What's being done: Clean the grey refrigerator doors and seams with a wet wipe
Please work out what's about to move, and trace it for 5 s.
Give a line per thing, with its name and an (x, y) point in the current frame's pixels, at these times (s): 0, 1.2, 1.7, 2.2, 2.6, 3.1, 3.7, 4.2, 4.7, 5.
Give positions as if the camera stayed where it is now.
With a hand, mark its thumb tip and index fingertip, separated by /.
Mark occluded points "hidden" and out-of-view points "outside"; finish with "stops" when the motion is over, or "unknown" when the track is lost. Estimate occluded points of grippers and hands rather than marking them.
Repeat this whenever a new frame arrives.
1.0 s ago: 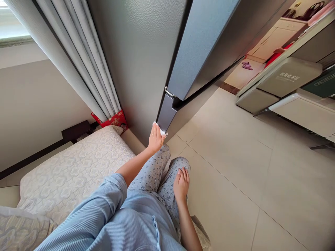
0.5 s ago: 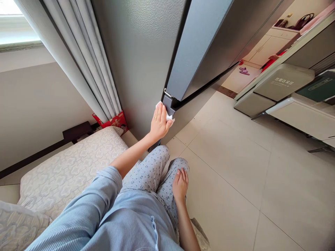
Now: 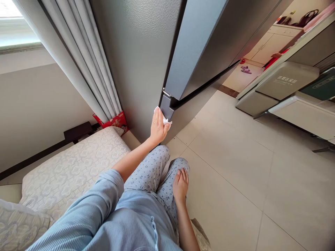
white wet wipe: (164, 119) (169, 104) (166, 115) (160, 129) (157, 136) (161, 126) (170, 107) (168, 112) (163, 124) (160, 130)
left hand: (168, 125)/(160, 111) (175, 110)/(163, 94) (172, 123)/(162, 108) (166, 136)/(159, 123) (163, 141)/(156, 132) (166, 133)/(159, 118) (178, 113)/(165, 92) (175, 118)/(163, 101) (168, 128)/(158, 114) (166, 134)/(156, 121)

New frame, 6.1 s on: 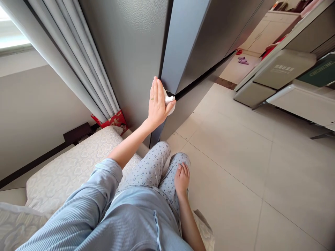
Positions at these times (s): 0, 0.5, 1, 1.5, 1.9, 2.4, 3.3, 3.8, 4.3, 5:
white wet wipe: (168, 100) (166, 109) (162, 124) (159, 134) (161, 127) (166, 106) (161, 114) (158, 131) (160, 123) (164, 100)
left hand: (175, 101)/(160, 77) (173, 111)/(157, 95) (167, 127)/(156, 115) (164, 136)/(155, 126) (166, 129)/(156, 117) (172, 106)/(159, 89) (168, 121)/(156, 107) (164, 135)/(156, 124) (166, 129)/(157, 114) (174, 108)/(160, 88)

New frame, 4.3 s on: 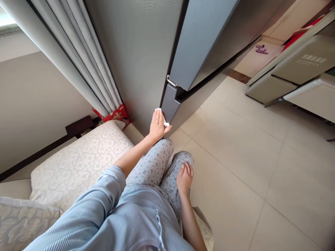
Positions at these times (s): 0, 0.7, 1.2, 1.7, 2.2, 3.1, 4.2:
white wet wipe: (164, 121) (173, 96) (168, 110) (162, 124) (164, 118) (195, 43) (163, 122)
left hand: (171, 127)/(162, 111) (184, 106)/(169, 82) (176, 116)/(164, 100) (170, 130)/(159, 115) (172, 125)/(162, 108) (204, 63)/(194, 1) (169, 125)/(159, 111)

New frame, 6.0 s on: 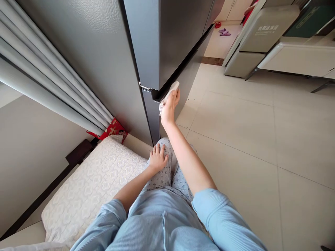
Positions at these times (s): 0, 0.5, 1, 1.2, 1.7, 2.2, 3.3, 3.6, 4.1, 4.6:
white wet wipe: (167, 96) (155, 112) (179, 134) (184, 143) (168, 148) (171, 153) (167, 165) (174, 159) (179, 161) (169, 169)
left hand: (166, 155)/(163, 145) (167, 156)/(163, 147) (160, 136)/(165, 138) (179, 143)/(174, 141) (163, 144)/(158, 148) (170, 157)/(159, 155) (161, 152)/(158, 158) (171, 164)/(164, 162) (173, 183)/(168, 180) (165, 168)/(166, 166)
right hand: (175, 94)/(178, 82) (156, 111)/(161, 95) (192, 123)/(178, 117) (202, 131)/(179, 122) (180, 146)/(176, 139) (188, 143)/(185, 143) (192, 143)/(183, 134) (185, 146)/(186, 131) (186, 142)/(185, 133) (165, 168)/(159, 161)

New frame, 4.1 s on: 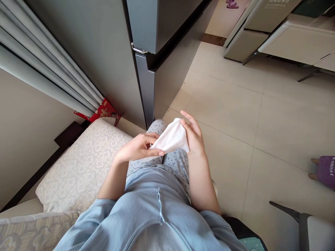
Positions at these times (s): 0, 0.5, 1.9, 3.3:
white wet wipe: (173, 137) (163, 144) (162, 138) (169, 133)
left hand: (166, 156)/(160, 155) (159, 142)/(159, 141) (161, 142)/(164, 132) (161, 118)/(155, 112)
right hand: (181, 119)/(180, 112) (158, 144)/(153, 138) (174, 134)/(173, 136) (172, 128)/(168, 125)

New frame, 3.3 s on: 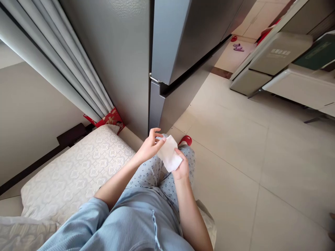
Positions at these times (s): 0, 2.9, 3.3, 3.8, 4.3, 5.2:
white wet wipe: (170, 153) (185, 97) (173, 107) (165, 109) (178, 103) hidden
left hand: (164, 137)/(160, 130) (172, 139)/(170, 141) (172, 139)/(170, 141) unknown
right hand: (174, 149)/(170, 145) (188, 77)/(199, 70) (180, 82)/(189, 72) (171, 91)/(176, 78) (183, 78)/(186, 68) unknown

